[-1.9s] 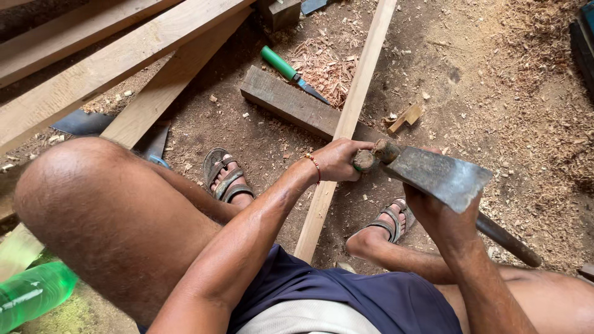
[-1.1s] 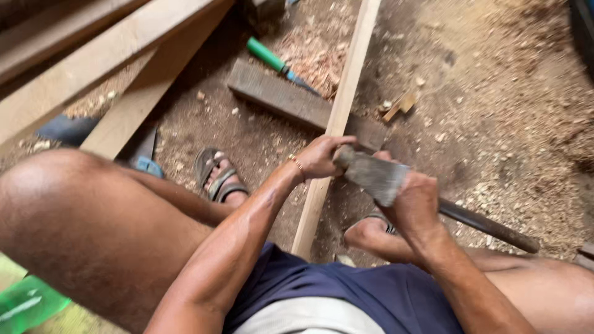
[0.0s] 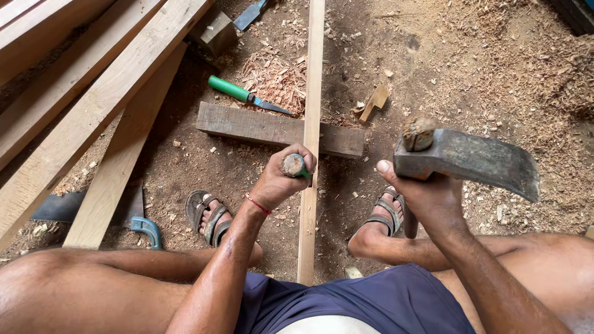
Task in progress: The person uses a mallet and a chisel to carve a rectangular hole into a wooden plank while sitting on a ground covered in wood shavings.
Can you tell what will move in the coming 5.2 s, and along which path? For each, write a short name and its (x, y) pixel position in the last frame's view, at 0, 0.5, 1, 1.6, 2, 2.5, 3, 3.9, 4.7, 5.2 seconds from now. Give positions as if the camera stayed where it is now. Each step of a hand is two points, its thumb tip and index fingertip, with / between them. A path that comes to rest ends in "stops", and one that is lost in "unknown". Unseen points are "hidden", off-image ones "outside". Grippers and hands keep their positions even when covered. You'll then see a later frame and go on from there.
adze hammer with dark wooden handle: (444, 162) (387, 183) (381, 183) (379, 185) (381, 173) (429, 139) (427, 149) (430, 153) (430, 149) (422, 155)
green-handled chisel with dark blade: (297, 168) (315, 173) (307, 171) (309, 176) (314, 161) (272, 112) (271, 127) (264, 129) stops
left hand: (309, 184)/(308, 170) (326, 185)/(331, 170) (332, 180)/(329, 173) (331, 186)/(332, 175) (331, 171)/(332, 155) (290, 130)/(282, 93) (301, 131)/(282, 120) (294, 129)/(279, 125) (294, 123)/(277, 118) (293, 126)/(277, 125)
right hand: (381, 169)/(397, 158) (339, 178)/(348, 160) (344, 172)/(341, 158) (344, 178)/(351, 168) (342, 167)/(344, 162) (382, 134)/(397, 121) (380, 137)/(381, 136) (385, 140)/(392, 137) (387, 137)/(394, 138) (379, 143)/(384, 140)

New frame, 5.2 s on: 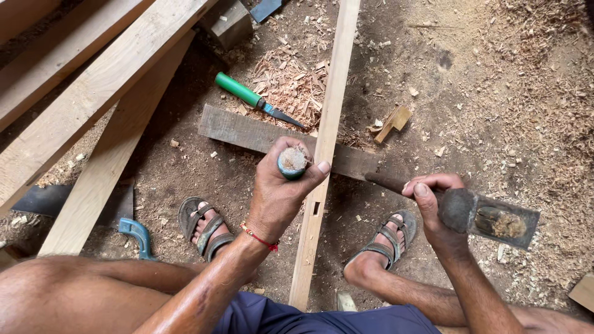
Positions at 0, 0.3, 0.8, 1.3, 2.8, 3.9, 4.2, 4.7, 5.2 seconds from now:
adze hammer with dark wooden handle: (469, 212) (472, 210) (471, 209) (466, 204) (451, 206) (393, 217) (396, 226) (386, 212) (391, 226)
green-handled chisel with dark blade: (293, 164) (293, 164) (292, 165) (287, 162) (317, 183) (302, 187) (301, 202) (320, 195) (308, 203)
left hand: (327, 165)/(308, 161) (327, 165)/(309, 159) (326, 166)/(308, 159) (321, 165)/(305, 159) (329, 202)/(330, 191) (337, 204)/(336, 189) (342, 212)/(340, 195) (350, 212)/(354, 191) (345, 210)/(344, 192)
right hand: (418, 187)/(424, 183) (423, 186)/(427, 182) (421, 185)/(425, 181) (417, 181)/(421, 177) (395, 196)/(417, 165) (373, 205)/(376, 204) (375, 233)/(385, 216) (372, 202)/(369, 193) (367, 214)/(380, 213)

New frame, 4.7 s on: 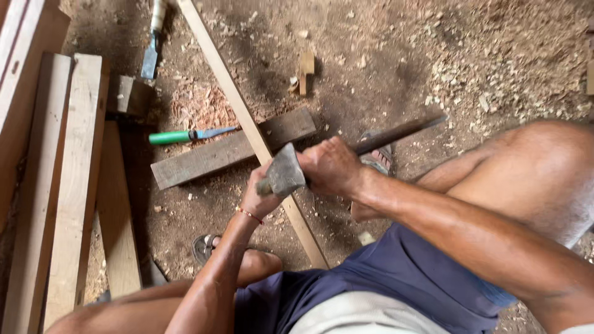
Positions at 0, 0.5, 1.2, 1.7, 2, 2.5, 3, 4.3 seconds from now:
adze hammer with dark wooden handle: (325, 162) (321, 173) (325, 152) (342, 123) (336, 136) (322, 173) (328, 179) (332, 164)
green-handled chisel with dark blade: (265, 187) (264, 199) (260, 173) (245, 176) (256, 186) (262, 196) (267, 200) (266, 190)
left hand: (298, 183)/(292, 165) (298, 183)/(289, 171) (288, 179)/(280, 168) (262, 179)/(256, 172) (271, 194)/(268, 186) (297, 196)/(292, 183) (297, 198)/(291, 183) (291, 186)/(288, 176)
right hand: (309, 163)/(299, 158) (295, 178)/(303, 170) (304, 160)/(308, 149) (307, 162)/(310, 133) (306, 171)/(307, 157) (292, 182)/(294, 170) (296, 185)/(305, 179) (304, 169)/(295, 165)

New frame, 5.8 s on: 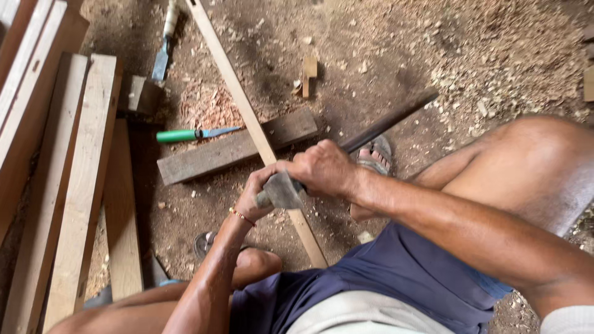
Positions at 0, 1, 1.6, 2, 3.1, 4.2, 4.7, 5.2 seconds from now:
adze hammer with dark wooden handle: (325, 165) (348, 128) (331, 131) (329, 118) (327, 142) (320, 171) (326, 143) (324, 123)
green-handled chisel with dark blade: (263, 199) (198, 169) (190, 173) (200, 174) (252, 178) (267, 193) (231, 170) (255, 189)
left hand: (289, 195)/(293, 175) (226, 162)/(208, 156) (219, 164)/(198, 158) (225, 166)/(208, 160) (274, 173)/(262, 168) (298, 199)/(294, 176) (254, 175)/(242, 166) (274, 196)/(267, 187)
right hand: (291, 164)/(275, 162) (292, 151)/(299, 135) (297, 152)/(304, 137) (292, 134)/(303, 112) (275, 154)/(282, 148) (306, 172)/(303, 169) (286, 169)/(283, 148) (301, 173)/(297, 158)

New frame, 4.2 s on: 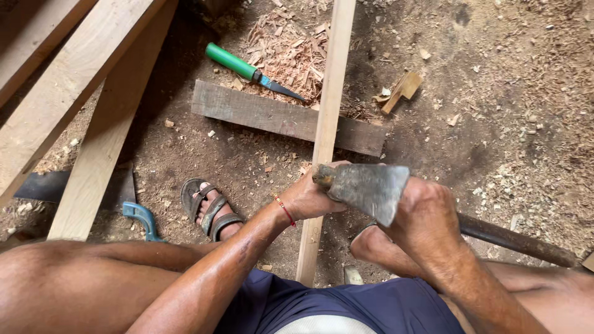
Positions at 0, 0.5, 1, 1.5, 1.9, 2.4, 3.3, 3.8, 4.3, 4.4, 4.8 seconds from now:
adze hammer with dark wooden handle: (399, 199) (469, 201) (456, 171) (402, 194) (399, 198) (396, 201) (403, 203) (454, 171) stops
green-handled chisel with dark blade: (322, 180) (329, 149) (324, 175) (324, 181) (317, 182) (312, 177) (328, 182) (302, 155) (291, 160) (278, 164) (265, 168)
left hand: (351, 206)/(359, 182) (348, 170)/(345, 154) (339, 193)/(340, 181) (366, 199)/(357, 185) (363, 201)/(356, 184) (352, 196)/(346, 184) (352, 196)/(350, 177) (322, 130)/(309, 130) (300, 125)/(286, 124) (281, 131)/(264, 127) (247, 126)/(227, 117)
right hand: (383, 192)/(382, 187) (395, 190)/(408, 169) (391, 195)/(399, 181) (387, 194)/(390, 188) (376, 195)/(376, 194) (380, 214)/(376, 171) (366, 204)/(373, 191) (390, 154)/(404, 138) (387, 148)/(391, 143) (387, 147)/(390, 143) (399, 147)/(401, 147)

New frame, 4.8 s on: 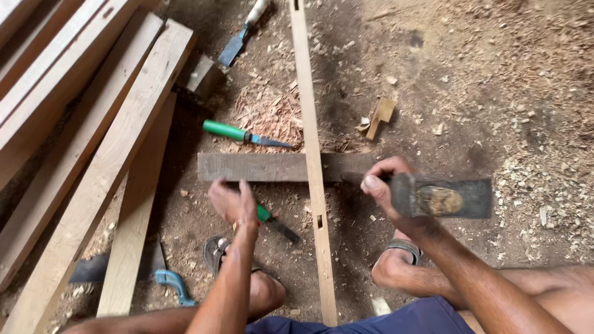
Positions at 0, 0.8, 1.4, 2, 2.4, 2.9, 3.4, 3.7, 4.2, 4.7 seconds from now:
adze hammer with dark wooden handle: (427, 195) (418, 186) (412, 182) (406, 187) (407, 189) (388, 242) (385, 237) (411, 203) (409, 197) (414, 211)
green-handled chisel with dark blade: (268, 218) (255, 204) stops
green-handled chisel with tapered bluish blade: (244, 136) (238, 126) (236, 216) (260, 195) (274, 210) (306, 241) (314, 234) (232, 205) (253, 202) (253, 174)
left hand: (244, 184)/(224, 181) (229, 114)/(204, 127) (289, 204)/(273, 201) (296, 209)/(282, 203) (306, 229)/(300, 217) (339, 256)/(342, 234) (336, 236)/(339, 217) (293, 189)/(272, 185) (304, 197)/(286, 194) (295, 185)/(278, 182)
right hand: (370, 181)/(373, 180) (360, 170)/(365, 165) (355, 176)/(361, 170) (342, 179)/(350, 172) (339, 176)/(347, 170) (350, 234)/(356, 217) (357, 257)/(349, 217) (351, 197)/(361, 181) (347, 188)/(351, 177) (350, 188)/(357, 184)

